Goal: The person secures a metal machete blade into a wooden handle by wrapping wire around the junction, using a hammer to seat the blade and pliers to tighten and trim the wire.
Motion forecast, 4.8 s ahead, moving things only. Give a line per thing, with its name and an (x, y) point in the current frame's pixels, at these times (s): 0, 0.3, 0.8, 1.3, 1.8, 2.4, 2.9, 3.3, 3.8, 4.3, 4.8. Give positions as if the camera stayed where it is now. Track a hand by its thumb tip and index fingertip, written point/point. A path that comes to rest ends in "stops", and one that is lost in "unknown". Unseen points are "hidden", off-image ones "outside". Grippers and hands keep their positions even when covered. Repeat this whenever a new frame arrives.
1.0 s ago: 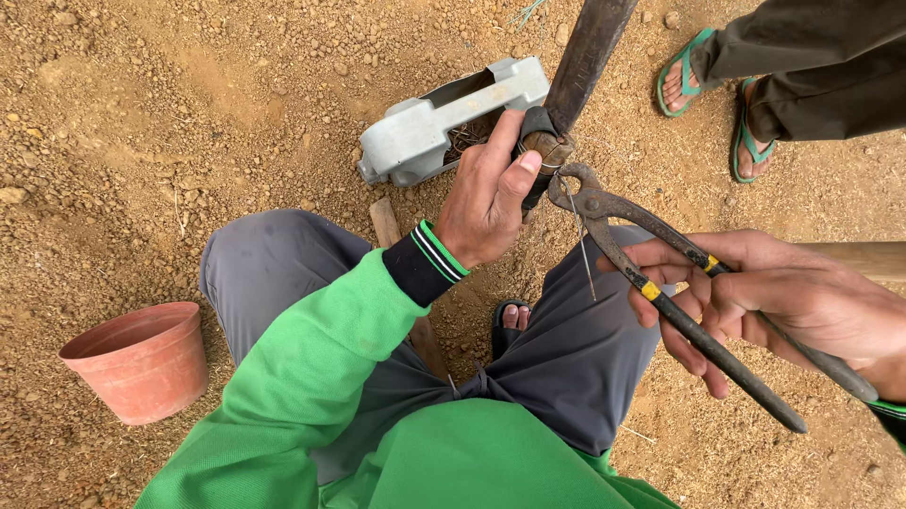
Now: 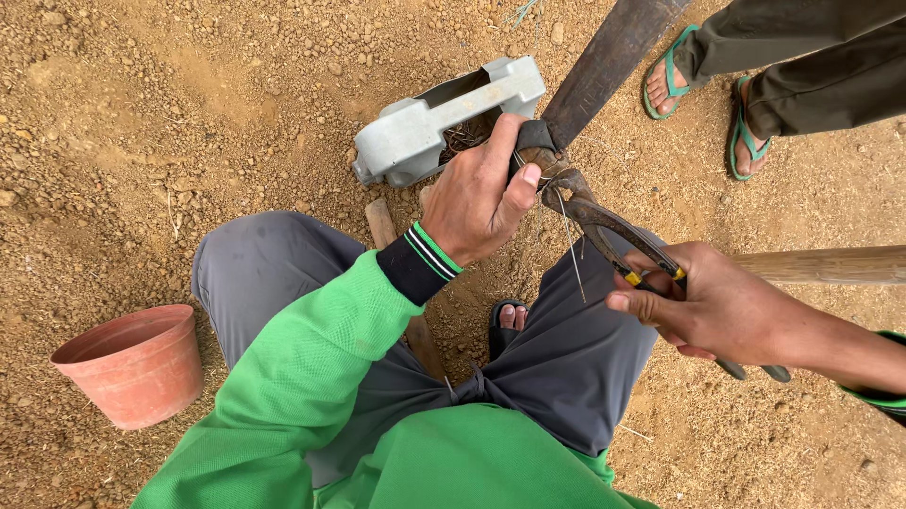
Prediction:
machete with wire-wrapped wooden handle: (573, 106) (564, 93) (524, 73) (504, 48) (576, 90) (588, 105) (584, 112) (591, 125) (570, 122) (563, 113) (516, 63)
metal pincer pliers with yellow bands: (630, 252) (624, 203) (633, 115) (677, 169) (650, 237) (650, 248) (649, 251) (592, 355) (677, 267) (777, 244) (596, 292)
left hand: (537, 162)/(527, 130) (539, 150)/(516, 126) (507, 101)/(525, 141) (497, 93)/(508, 108) (528, 137)/(545, 101) (546, 155)/(547, 123) (545, 163)/(538, 159) (555, 181)/(547, 177) (570, 193)/(553, 175) (553, 188)/(558, 161) (478, 158)/(464, 125)
right hand: (606, 303)/(652, 321) (664, 232)/(673, 227) (712, 93)/(724, 64) (687, 222)/(646, 161) (692, 278)/(619, 240) (698, 278)/(627, 253) (681, 289)/(628, 250) (676, 373)/(609, 334) (727, 384)/(653, 287) (724, 349)/(778, 297) (621, 344)/(564, 299)

